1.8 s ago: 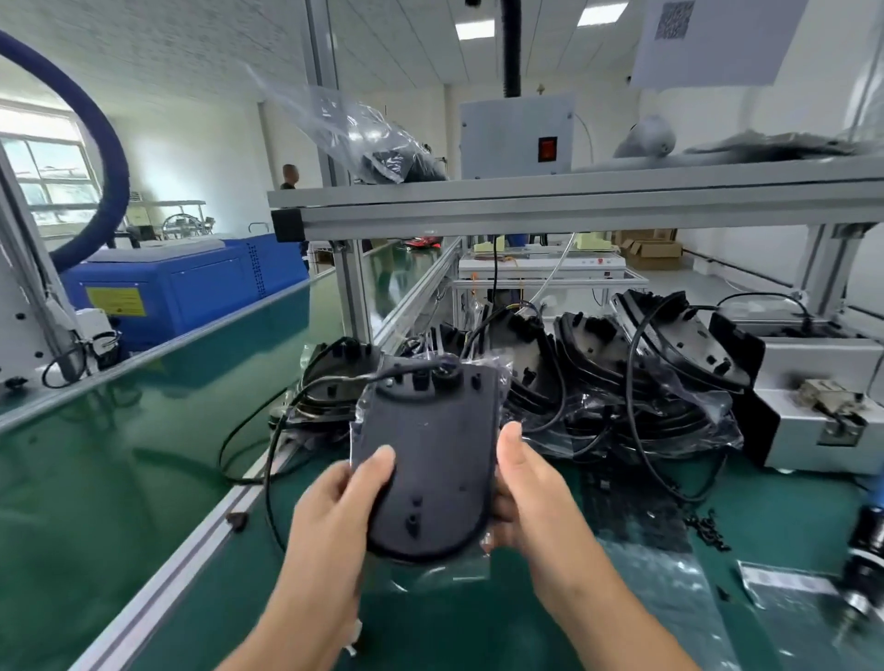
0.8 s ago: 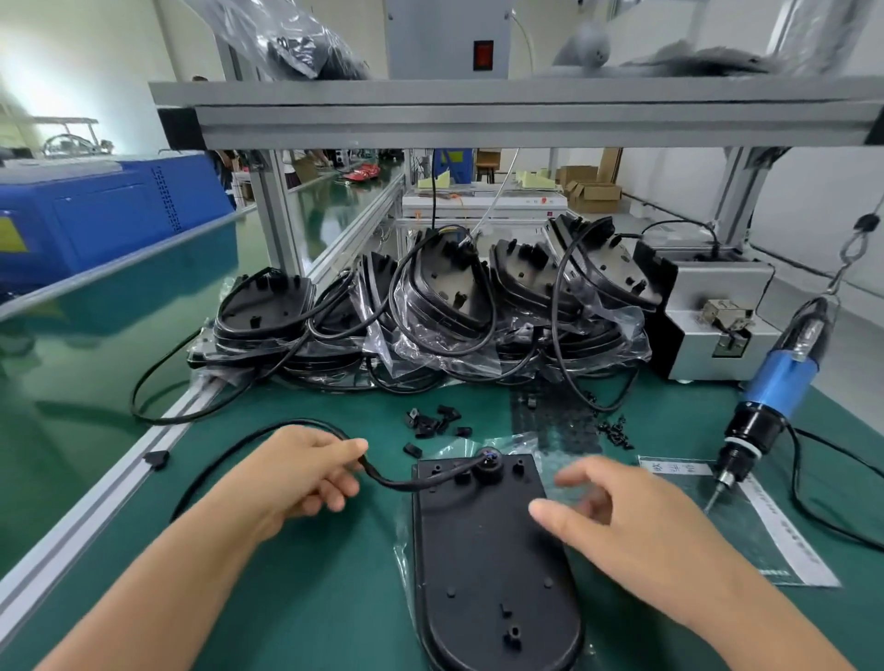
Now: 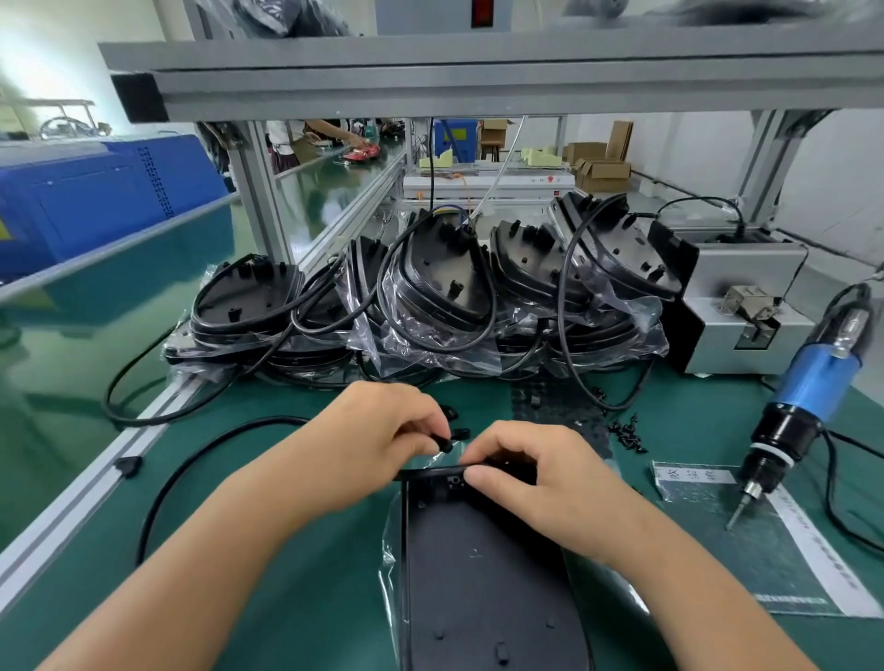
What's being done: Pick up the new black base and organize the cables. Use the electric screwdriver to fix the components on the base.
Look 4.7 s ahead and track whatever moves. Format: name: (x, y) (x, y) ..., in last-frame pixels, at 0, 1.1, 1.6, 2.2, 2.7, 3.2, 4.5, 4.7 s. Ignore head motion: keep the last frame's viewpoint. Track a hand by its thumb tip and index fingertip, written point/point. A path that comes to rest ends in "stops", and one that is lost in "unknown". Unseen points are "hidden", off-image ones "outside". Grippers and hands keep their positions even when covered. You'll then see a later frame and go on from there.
black plastic base with cable: (492, 588) (491, 591) (477, 610) (468, 611) stops
blue and black electric screwdriver: (814, 385) (814, 385) (814, 385) (814, 385) (844, 378) outside outside outside
small black cable clamp: (442, 443) (454, 471) (447, 496) hidden hidden hidden (442, 502) hidden
small black screw: hidden hidden hidden hidden (675, 492) (675, 469) (679, 462) (679, 452)
left hand: (433, 438)/(450, 436) (449, 459)/(469, 444) (448, 478)/(449, 484) (639, 496)/(655, 480) (682, 486)/(675, 483) (660, 472)/(674, 469) (667, 465)/(685, 461) (669, 457)/(668, 439)
right hand: (464, 473)/(458, 471) (463, 469)/(457, 460) (443, 506)/(453, 482) (822, 390)/(807, 386) (805, 389)/(819, 409) (853, 349)/(797, 350) (844, 349)/(817, 359) (868, 350)/(841, 362)

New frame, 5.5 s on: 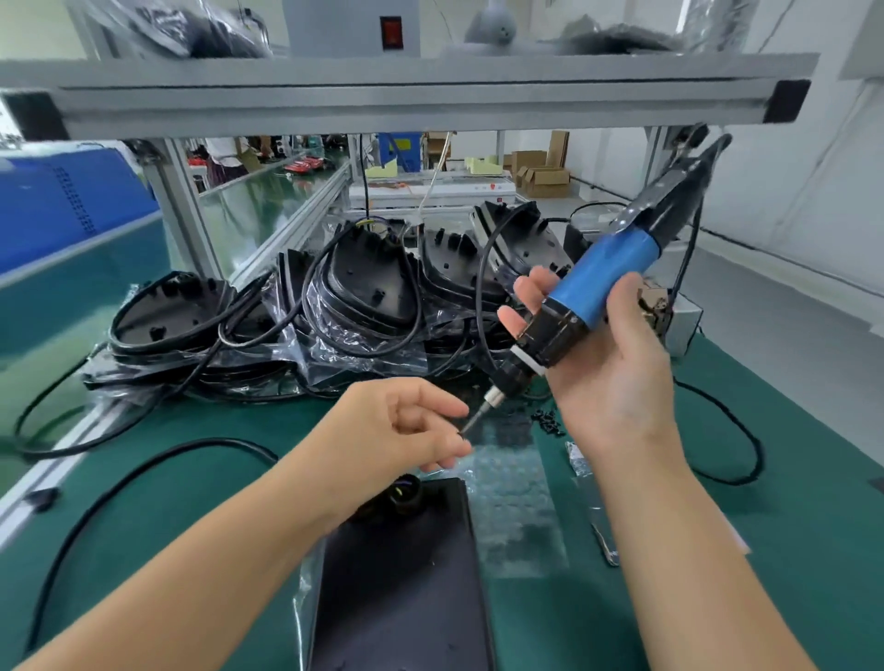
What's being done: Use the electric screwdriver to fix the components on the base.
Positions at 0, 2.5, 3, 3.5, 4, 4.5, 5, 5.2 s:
black plastic base with cable: (401, 595) (471, 605) (481, 608) (481, 608) (477, 608) stops
blue and black electric screwdriver: (605, 274) (429, 296) (431, 292) (409, 307) (350, 324) (338, 326) (341, 331) (348, 330)
small black screw: (460, 434) (410, 498) (425, 503) (427, 504) (426, 509) (405, 507) stops
left hand: (461, 444)/(465, 417) (388, 486)/(383, 502) (400, 488)/(392, 509) (403, 486)/(399, 506) (406, 482)/(394, 505) (405, 485)/(396, 505) (408, 485)/(391, 512) (406, 485)/(388, 508)
right hand: (617, 270)/(563, 262) (429, 253)/(393, 245) (431, 250)/(399, 224) (404, 263)/(380, 236) (328, 285)/(336, 289) (316, 302)/(322, 273) (328, 309)/(314, 270) (330, 316)/(337, 293)

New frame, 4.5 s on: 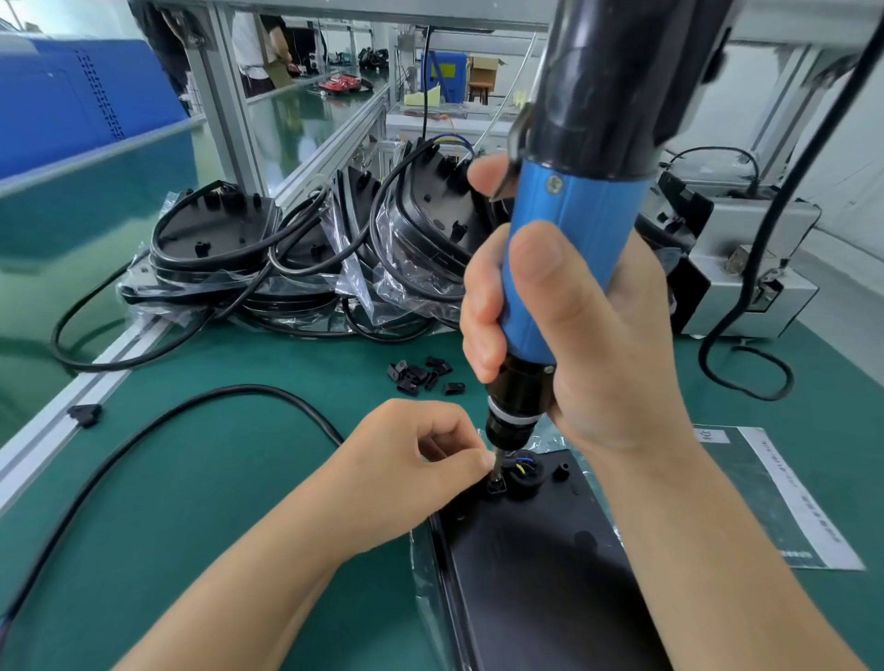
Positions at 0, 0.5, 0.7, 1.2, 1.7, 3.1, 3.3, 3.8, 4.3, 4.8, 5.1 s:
black plastic base with cable: (546, 581) (548, 585) (547, 585) (551, 595) (540, 535) stops
blue and black electric screwdriver: (573, 249) (575, 256) (583, 258) (724, 209) (805, 299) (808, 331) stops
clear sheet of black rubber pads: hidden hidden hidden (581, 448) (581, 448) (567, 459) stops
left hand: (494, 452)/(492, 476) (495, 452)/(487, 484) (493, 452)/(482, 479) (469, 452)/(472, 469) (468, 398)/(474, 411) (535, 422)/(538, 384) (535, 419)/(539, 389) (534, 418)/(535, 390) (535, 416)/(532, 396) (536, 410)/(533, 398) (537, 407)/(521, 370)
right hand: (497, 212)/(466, 179) (508, 226)/(452, 175) (502, 237)/(479, 210) (706, 151)/(629, 153) (772, 253)/(757, 276) (540, 407)/(534, 385) (538, 404)/(534, 384) (541, 403)/(546, 398) (541, 400)/(548, 399) (542, 402)/(542, 397) (546, 400)/(551, 400)

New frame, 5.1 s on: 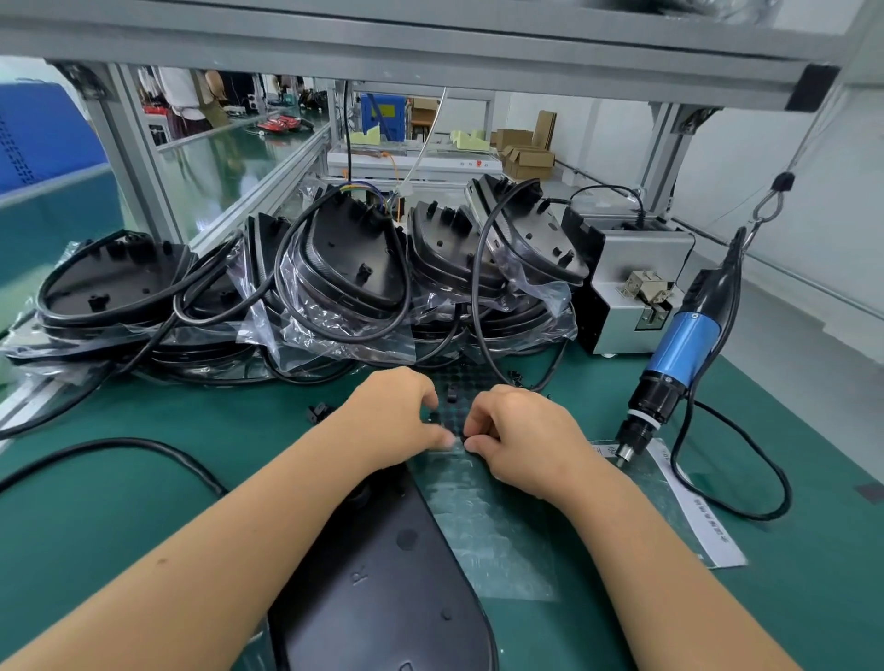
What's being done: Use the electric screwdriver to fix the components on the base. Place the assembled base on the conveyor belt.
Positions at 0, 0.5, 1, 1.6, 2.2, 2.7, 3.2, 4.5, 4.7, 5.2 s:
black plastic base with cable: (380, 588) (380, 588) (380, 588) (380, 588) (380, 588) (346, 644) (350, 641) (372, 627) (379, 622) (379, 620)
clear sheet of black rubber pads: (477, 487) (484, 487) (483, 482) (483, 483) (486, 475) (484, 432) stops
left hand: (456, 438)/(442, 402) (447, 446)/(464, 398) (442, 441)/(462, 399) (441, 445)/(464, 410) (442, 438)/(453, 407) (392, 423)/(398, 408) (391, 431)/(400, 424) (392, 431)/(400, 431) (390, 428)/(400, 425) (309, 443)/(339, 439)
right hand: (464, 431)/(467, 430) (454, 430)/(450, 407) (476, 432)/(468, 418) (471, 432)/(477, 429) (475, 411)/(474, 418) (408, 523)/(409, 547) (403, 531)/(402, 549) (394, 533)/(420, 498) (390, 530)/(423, 503) (424, 509)/(434, 502)

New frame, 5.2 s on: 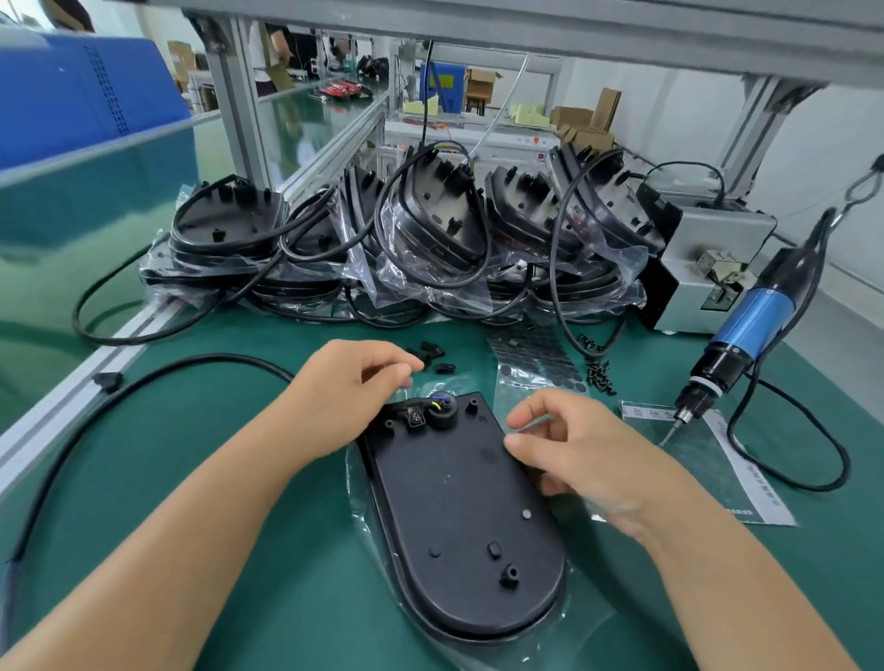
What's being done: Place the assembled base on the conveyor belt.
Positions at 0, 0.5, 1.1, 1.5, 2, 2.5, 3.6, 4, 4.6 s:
black plastic base with cable: (463, 512) (463, 512) (456, 535) (450, 531) (459, 516) (458, 505) (380, 415) (180, 421) outside
left hand: (400, 368)/(426, 367) (184, 394)/(204, 369) (208, 335)/(205, 352) (245, 275)/(270, 310) (357, 449)/(382, 454) (437, 375)/(447, 366) (367, 412)/(315, 347) (212, 408)/(97, 350) outside
right hand: (498, 434)/(507, 429) (413, 373)/(414, 391) (208, 471)/(253, 505) (398, 350)/(434, 384) (529, 402)/(517, 400) (493, 429)/(473, 402) (434, 337)/(429, 364) (265, 314)/(266, 349) outside

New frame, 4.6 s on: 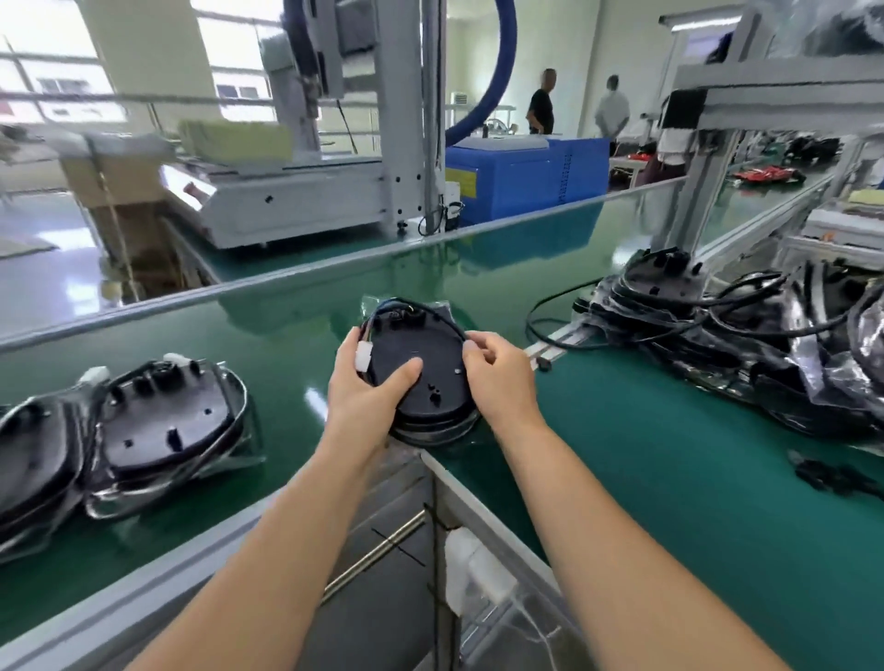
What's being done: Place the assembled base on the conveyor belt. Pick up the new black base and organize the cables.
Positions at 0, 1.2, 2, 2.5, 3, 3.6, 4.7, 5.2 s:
black plastic base with cable: (418, 371) (297, 387) hidden hidden hidden hidden hidden hidden
black plastic base with cable: outside outside outside outside outside outside (848, 609) (836, 618)
left hand: (422, 360)/(360, 321) (365, 389)/(343, 369) (794, 249)/(757, 289) outside outside outside/(875, 298) outside outside
right hand: (467, 342)/(460, 336) (390, 357)/(391, 391) (789, 420)/(759, 416) outside/(865, 410) outside outside outside outside

